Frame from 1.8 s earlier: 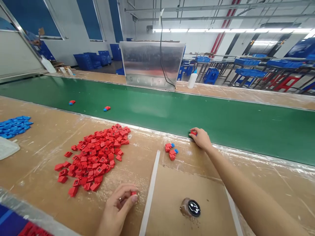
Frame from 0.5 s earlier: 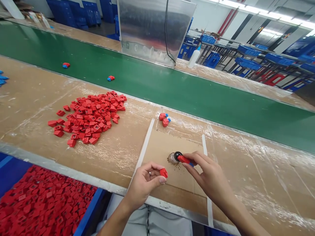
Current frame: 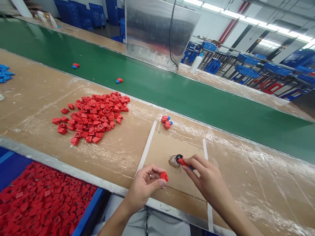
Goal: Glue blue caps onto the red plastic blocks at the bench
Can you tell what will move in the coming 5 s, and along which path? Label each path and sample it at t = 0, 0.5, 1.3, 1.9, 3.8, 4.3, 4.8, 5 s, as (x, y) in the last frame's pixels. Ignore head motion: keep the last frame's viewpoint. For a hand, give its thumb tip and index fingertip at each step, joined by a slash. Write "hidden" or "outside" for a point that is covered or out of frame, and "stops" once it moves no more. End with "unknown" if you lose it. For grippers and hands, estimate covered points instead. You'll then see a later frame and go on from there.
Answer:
red block with blue cap: (184, 163) (189, 160) (175, 174) (174, 177) hidden hidden hidden hidden
red block with blue cap: (119, 81) (119, 81) (119, 81) (119, 81) (119, 81) (152, 74) (171, 78) (200, 93)
left hand: (167, 180)/(165, 174) (167, 180)/(165, 172) (168, 179)/(169, 171) (168, 181)/(169, 173) (123, 128)/(124, 126) unknown
right hand: (184, 164)/(182, 164) (190, 163)/(187, 159) (179, 178)/(176, 171) (177, 182)/(174, 180) unknown

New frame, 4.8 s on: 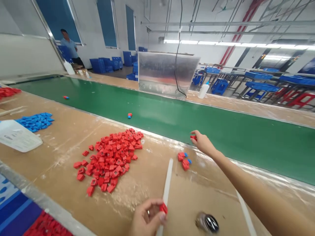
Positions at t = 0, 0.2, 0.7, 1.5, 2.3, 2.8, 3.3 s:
red block with blue cap: (193, 138) (244, 199) outside outside outside outside outside
small red plastic block: hidden (169, 212) outside outside outside outside outside
right hand: (189, 138)/(190, 135) (222, 166)/(218, 162) outside/(238, 232) outside/(222, 231) outside/(228, 230) outside outside

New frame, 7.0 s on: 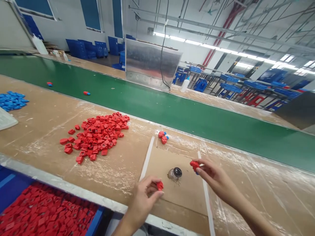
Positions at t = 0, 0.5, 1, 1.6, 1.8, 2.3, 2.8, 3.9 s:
red block with blue cap: (195, 166) (186, 176) (181, 177) (179, 175) (179, 175) (183, 170) (178, 186) (173, 193)
small red plastic block: (160, 186) (171, 194) (171, 194) (171, 192) (171, 193) (169, 190) (170, 190) (169, 195)
left hand: (162, 190)/(163, 182) (175, 200)/(174, 191) (175, 200)/(173, 190) (175, 199)/(174, 190) (175, 199)/(173, 190) (173, 197)/(171, 186) (173, 195)/(171, 185) (173, 198)/(174, 196)
right hand: (196, 167)/(192, 163) (189, 177)/(185, 172) (186, 178)/(182, 176) (185, 177)/(181, 177) (185, 178)/(181, 177) (191, 173)/(187, 168) (185, 194)/(182, 184) (179, 199)/(175, 200)

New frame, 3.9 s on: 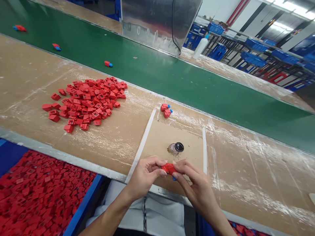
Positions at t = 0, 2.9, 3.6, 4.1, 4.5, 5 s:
red block with blue cap: (108, 64) (133, 49) (220, 168) (210, 154) (193, 146) (186, 148)
small red plastic block: hidden (84, 132) (128, 144) (161, 154) (157, 156) (156, 156)
left hand: (169, 172)/(169, 170) (82, 129)/(90, 131) (130, 139)/(130, 138) (165, 157)/(165, 153) (159, 160)/(163, 148) (159, 159)/(163, 148)
right hand: (175, 173)/(171, 173) (146, 83)/(147, 81) (216, 170)/(213, 163) (207, 157)/(203, 151) (195, 149)/(188, 143) (189, 152)/(182, 146)

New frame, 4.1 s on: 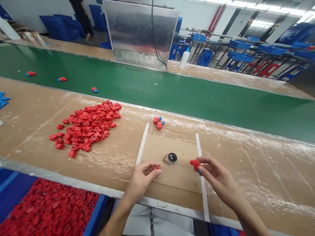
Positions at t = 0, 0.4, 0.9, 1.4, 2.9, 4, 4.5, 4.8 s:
red block with blue cap: (196, 165) (182, 159) (178, 161) (175, 161) (181, 159) (175, 160) (160, 171) (159, 172)
small red plastic block: (157, 168) (153, 171) (152, 171) (152, 170) (154, 170) (156, 173) (154, 173) (153, 173)
left hand: (161, 170)/(161, 166) (155, 174)/(158, 162) (154, 173)/(158, 162) (154, 173)/(158, 162) (157, 176)/(155, 166) (157, 178)/(157, 168) (156, 177)/(158, 168) (155, 177)/(158, 165)
right hand: (199, 166)/(196, 160) (186, 160)/(180, 154) (182, 164)/(175, 158) (180, 164)/(173, 160) (181, 159)/(179, 154) (177, 163)/(173, 157) (162, 173)/(158, 165) (161, 174)/(158, 166)

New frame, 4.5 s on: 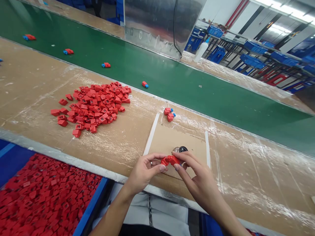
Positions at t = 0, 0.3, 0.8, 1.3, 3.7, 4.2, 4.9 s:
red block with blue cap: (174, 161) (172, 161) (171, 164) (170, 168) hidden hidden hidden
red block with blue cap: (145, 85) (145, 85) (145, 85) (145, 85) (145, 85) (145, 85) (224, 116)
small red plastic block: hidden hidden hidden hidden (120, 108) (126, 120) (161, 157)
left hand: (168, 166)/(170, 157) (167, 165)/(170, 155) (168, 166)/(169, 159) (169, 170)/(171, 165) (118, 109)/(122, 110) (132, 122)/(130, 122) (165, 162)/(164, 153)
right hand: (177, 163)/(172, 154) (175, 163)/(171, 155) (174, 166)/(169, 162) (174, 170)/(168, 169) unknown

